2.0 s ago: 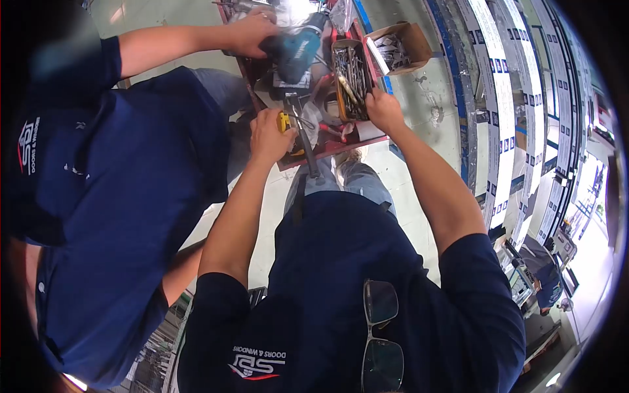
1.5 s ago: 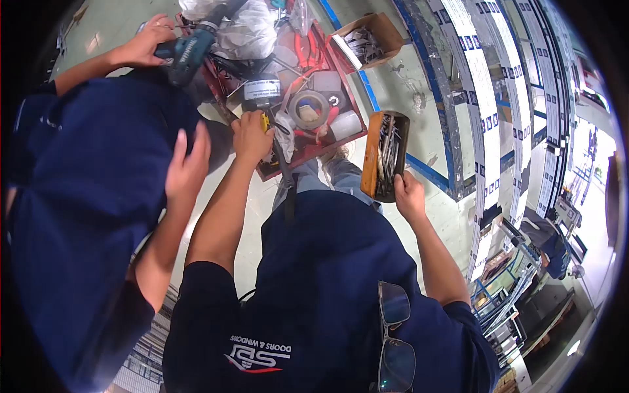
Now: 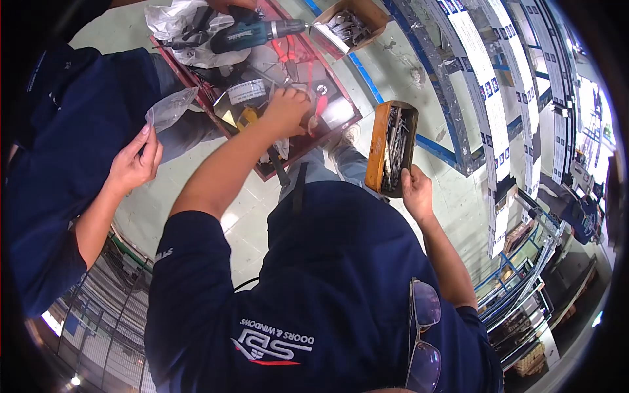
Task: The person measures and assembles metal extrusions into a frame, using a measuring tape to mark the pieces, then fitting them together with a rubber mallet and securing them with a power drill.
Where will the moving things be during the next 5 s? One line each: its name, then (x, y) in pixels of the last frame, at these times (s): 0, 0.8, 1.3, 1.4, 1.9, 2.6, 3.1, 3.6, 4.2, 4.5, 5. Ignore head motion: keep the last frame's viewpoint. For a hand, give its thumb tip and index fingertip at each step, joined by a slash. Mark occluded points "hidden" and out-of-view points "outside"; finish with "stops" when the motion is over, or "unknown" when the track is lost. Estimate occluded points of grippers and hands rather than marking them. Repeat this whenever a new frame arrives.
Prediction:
orange box of drill bits: (392, 148) (394, 153) (397, 158) (397, 158) (402, 161) (332, 112) (326, 92) (331, 97) (326, 89) (323, 88) (329, 95)
teal cordless drill: (246, 35) (246, 35) (246, 35) (246, 35) (246, 35) (246, 35) (246, 35) (273, 43) (247, 26) (259, 33) (266, 66)
wide ring of tape: (295, 97) (281, 76) stops
white tape roll: (337, 112) (337, 112) (337, 112) (337, 112) (295, 94) (295, 105) stops
left hand: (300, 123)/(305, 106) (319, 123)/(326, 95) (287, 87)/(294, 78) (300, 96)/(306, 85) (278, 100)/(280, 85) (285, 155)/(266, 140) (288, 107)/(276, 88) (285, 51)/(285, 36) (272, 36)/(257, 19) (284, 28)/(264, 16) (295, 54)/(272, 38)
right hand: (405, 168)/(407, 178) (407, 172)/(409, 182) (408, 178)/(409, 188) (409, 178)/(409, 188) (412, 182)/(413, 191) (356, 124)/(364, 126) (348, 100)/(354, 101) (359, 111)/(362, 108) (353, 102)/(356, 99) (347, 92)/(350, 89) (350, 103)/(357, 67)

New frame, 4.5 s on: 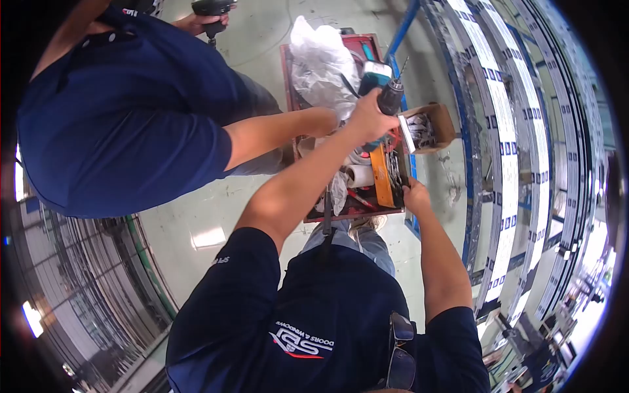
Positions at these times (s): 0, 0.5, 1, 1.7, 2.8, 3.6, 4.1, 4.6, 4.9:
teal cordless drill: (379, 113) (391, 149) (442, 310) (421, 374) (449, 345) (446, 344) (447, 344) (453, 341) (453, 340)
left hand: (398, 121)/(388, 101) (413, 153)/(403, 133) (471, 312)/(474, 297) (463, 368)/(460, 366) (476, 318)/(501, 307) stops
right hand: (403, 187)/(407, 185) (405, 196)/(424, 172) (447, 303)/(470, 295) (421, 370)/(431, 369) (451, 347)/(459, 346) (449, 345)/(456, 345) (451, 345)/(456, 345) (455, 342)/(461, 341) (455, 342)/(460, 342)

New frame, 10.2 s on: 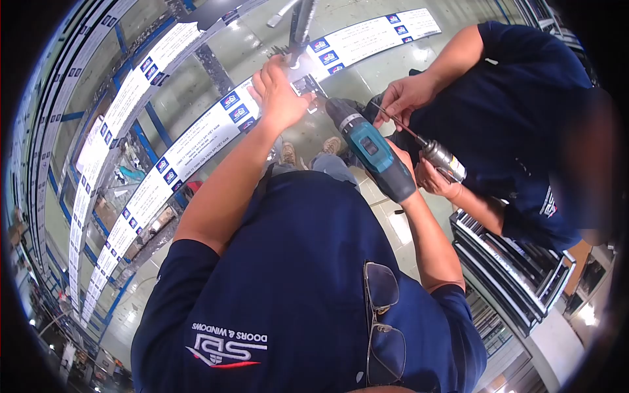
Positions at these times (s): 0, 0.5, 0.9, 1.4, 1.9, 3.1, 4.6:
teal cordless drill: (370, 147) (405, 239) (413, 283) (381, 306) (229, 361) (232, 328) (211, 335)
left hand: (309, 93)/(278, 57) (313, 93)/(268, 54) (288, 111)/(239, 95) (257, 230)/(221, 216) (229, 337)/(216, 344) (227, 332)/(229, 324) (176, 284)/(161, 293)
right hand: (368, 163)/(367, 143) (400, 239)/(402, 223) (408, 275)/(407, 267) (377, 292)/(371, 280) (237, 323)/(221, 310) (244, 239)/(232, 230) (263, 212)/(261, 203)

